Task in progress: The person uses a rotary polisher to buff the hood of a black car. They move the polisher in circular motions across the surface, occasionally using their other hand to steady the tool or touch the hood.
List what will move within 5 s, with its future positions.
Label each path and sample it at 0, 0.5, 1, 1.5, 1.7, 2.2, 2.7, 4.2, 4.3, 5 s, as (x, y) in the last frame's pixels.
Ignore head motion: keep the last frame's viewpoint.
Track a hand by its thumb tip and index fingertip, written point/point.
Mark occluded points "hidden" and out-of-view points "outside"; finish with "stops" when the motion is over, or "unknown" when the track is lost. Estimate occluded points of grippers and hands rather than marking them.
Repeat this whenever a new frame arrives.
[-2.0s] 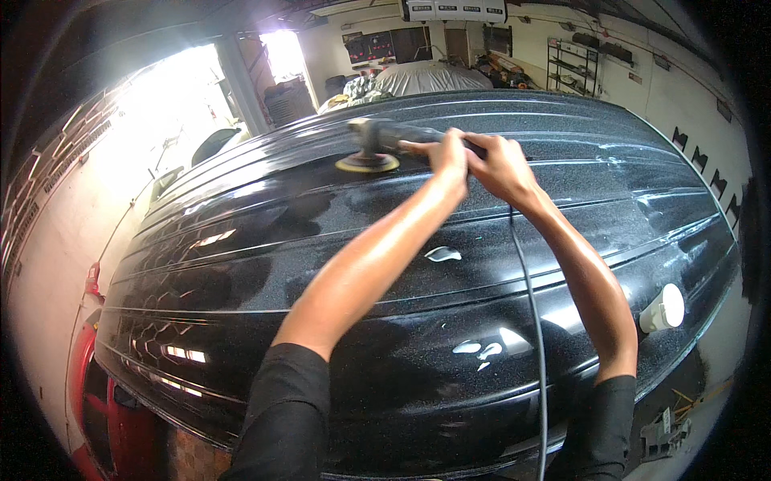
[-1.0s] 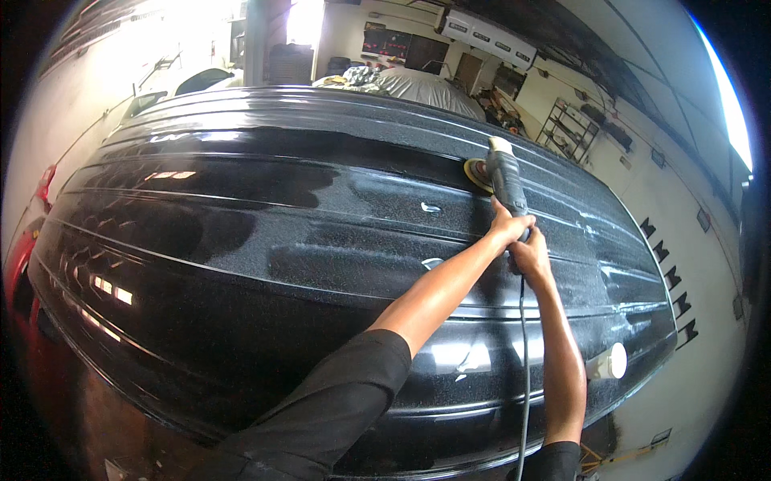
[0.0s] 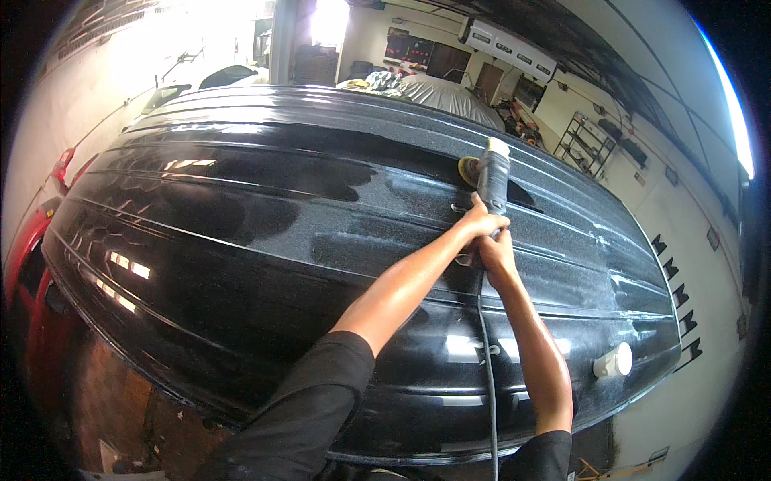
gray corded rotary polisher: (493, 182) (431, 169) (423, 168) (477, 175) (488, 182) (465, 175) (413, 157) (417, 154) (433, 156) (537, 197)
left hand: (507, 222)/(466, 191) (432, 209)/(413, 181) (410, 206)/(399, 178) (452, 207)/(457, 173) (456, 210)/(468, 178) (429, 201)/(445, 170) (370, 190)/(385, 159) (441, 176)/(431, 183) (455, 181)/(442, 186) (553, 218)/(528, 207)
right hand: (482, 233)/(485, 230) (396, 220)/(417, 220) (375, 213)/(400, 218) (421, 198)/(442, 213) (424, 198)/(450, 216) (395, 191)/(422, 208) (335, 176)/(365, 196) (416, 197)/(441, 180) (430, 201)/(452, 183) (536, 241)/(538, 238)

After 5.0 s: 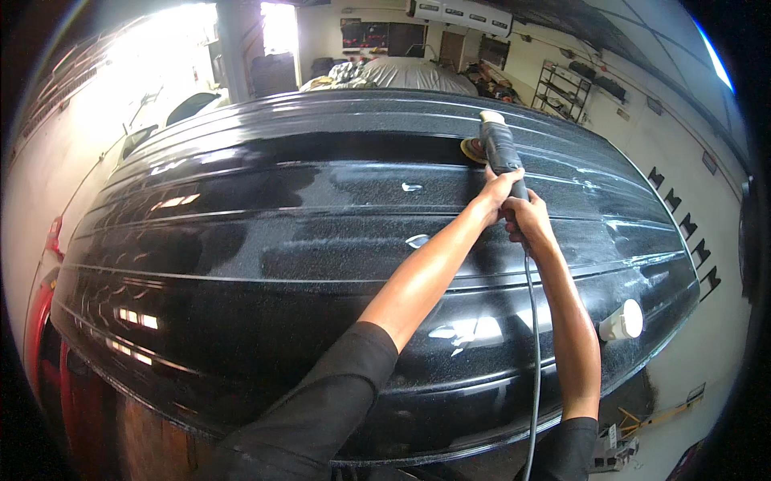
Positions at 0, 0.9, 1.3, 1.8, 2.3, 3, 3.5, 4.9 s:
gray corded rotary polisher: (501, 152) (356, 141) (259, 153) (223, 150) (317, 137) (362, 138) (242, 153) (436, 129)
left hand: (525, 170)/(496, 165) (371, 146)/(347, 152) (276, 154)/(264, 162) (229, 150)/(234, 162) (346, 128)/(320, 142) (368, 145)/(359, 150) (246, 156)/(252, 165) (461, 132)/(445, 146)
right hand: (509, 200)/(511, 197) (364, 194)/(367, 190) (270, 197)/(276, 190) (227, 186)/(234, 184) (342, 164)/(349, 166) (352, 192)/(372, 181) (241, 205)/(263, 184) (450, 169)/(454, 175)

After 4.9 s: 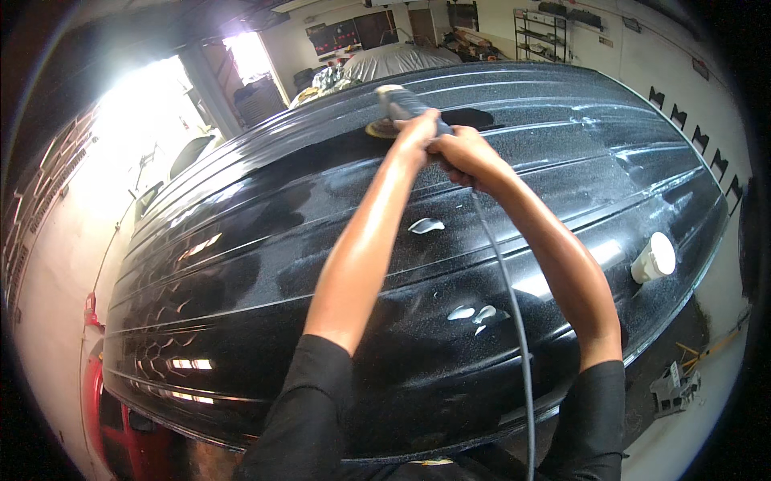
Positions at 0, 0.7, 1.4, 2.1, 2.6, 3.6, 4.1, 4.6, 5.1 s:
gray corded rotary polisher: (410, 111) (366, 141) (456, 139) (258, 222) (424, 189) (500, 159) (349, 185) (352, 169) (458, 131)
left hand: (435, 105)/(427, 123) (414, 139)/(366, 157) (496, 156)/(439, 154) (291, 216)/(275, 226) (478, 203)/(420, 200) (673, 155)/(654, 112) (383, 187)/(396, 148) (373, 181)/(361, 145) (486, 147)/(475, 104)
right hand: (433, 146)/(440, 151) (408, 186)/(416, 173) (488, 199)/(491, 185) (295, 269)/(307, 253) (476, 264)/(488, 230) (548, 203)/(555, 199) (421, 210)/(429, 207) (419, 176)/(418, 158) (541, 144)/(540, 117)

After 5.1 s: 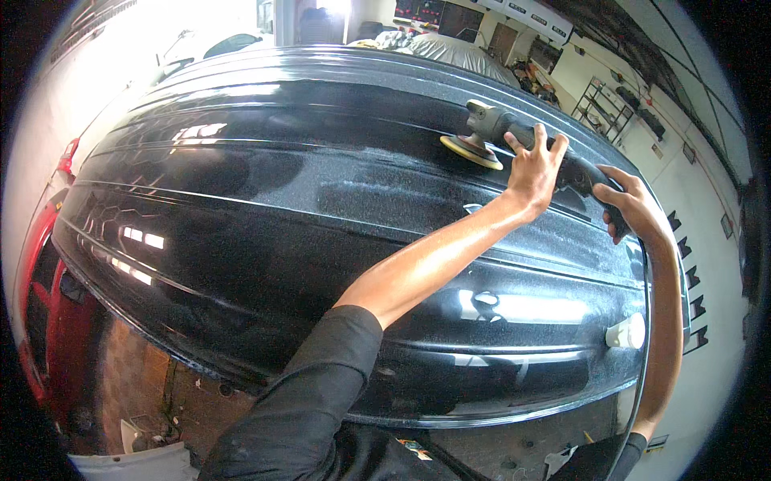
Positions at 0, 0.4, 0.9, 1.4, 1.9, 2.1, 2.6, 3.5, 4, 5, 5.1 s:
gray corded rotary polisher: (532, 142) (484, 111) (408, 89) (488, 109) (546, 133) (511, 115) (428, 85) (503, 114) (413, 87) (490, 126) (454, 109)
left hand: (543, 169)/(556, 131) (509, 136)/(508, 96) (434, 105)/(435, 71) (514, 134)/(511, 93) (565, 159)/(565, 119) (536, 141)/(537, 104) (463, 108)/(454, 67) (532, 134)/(530, 98) (444, 109)/(437, 67) (504, 142)/(515, 111) (468, 133)/(475, 93)
right hand: (598, 190)/(601, 171) (549, 132)/(546, 104) (468, 104)/(465, 79) (549, 128)/(546, 103) (599, 160)/(597, 136) (573, 145)/(568, 120) (491, 99)/(489, 75) (566, 139)/(562, 114) (478, 103)/(473, 76) (538, 163)/(533, 117) (506, 147)/(497, 101)

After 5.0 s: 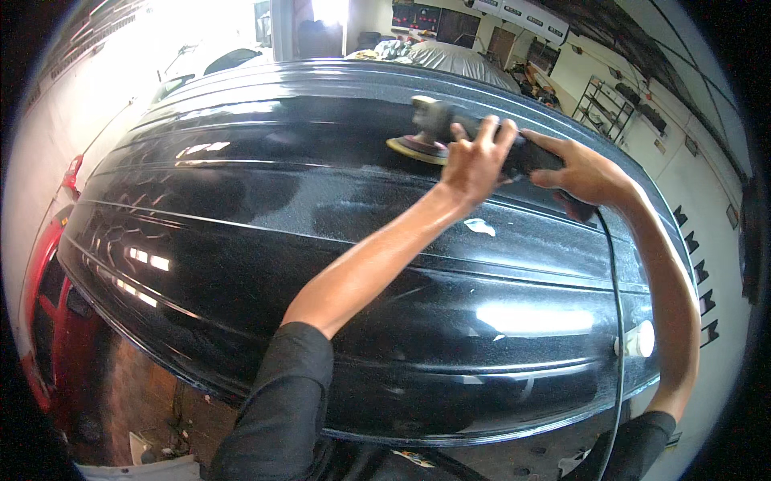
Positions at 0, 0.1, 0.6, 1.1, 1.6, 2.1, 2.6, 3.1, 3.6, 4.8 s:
gray corded rotary polisher: (482, 141) (443, 125) (455, 128) (578, 170) (597, 167) (598, 161) (574, 144) (526, 118) (587, 150) (467, 145)
left hand: (498, 156)/(508, 123) (460, 149)/(465, 107) (472, 152)/(470, 103) (589, 205)/(609, 162) (605, 202)/(621, 160) (615, 199)/(627, 156) (593, 181)/(607, 128) (550, 144)/(560, 100) (597, 180)/(611, 136) (479, 179)/(500, 146)
right hand: (534, 179)/(527, 129) (499, 164)/(488, 114) (502, 157)/(488, 113) (612, 210)/(607, 175) (639, 208)/(636, 173) (643, 196)/(640, 163) (629, 172)/(620, 140) (584, 137)/(578, 109) (628, 174)/(620, 142) (512, 210)/(520, 162)

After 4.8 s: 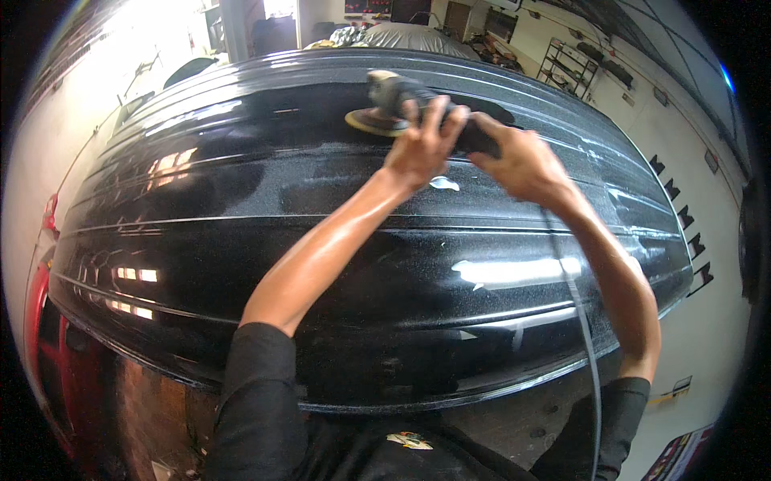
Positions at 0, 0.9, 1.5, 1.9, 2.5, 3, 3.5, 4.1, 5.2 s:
gray corded rotary polisher: (426, 112) (335, 137) (503, 151) (530, 142) (512, 143) (497, 138) (533, 146) (450, 136) (479, 128)
left hand: (442, 143)/(457, 109) (305, 153)/(319, 140) (501, 161)/(492, 175) (524, 156)/(514, 167) (502, 146)/(497, 169) (487, 167)/(475, 169) (517, 170)/(503, 168) (395, 164)/(415, 143) (433, 143)/(444, 138)
right hand: (474, 163)/(477, 121) (326, 220)/(343, 171) (456, 219)/(495, 181) (480, 196)/(514, 172) (456, 202)/(490, 167) (423, 193)/(469, 169) (446, 179)/(496, 166) (546, 351)/(549, 319) (474, 404)/(522, 353)

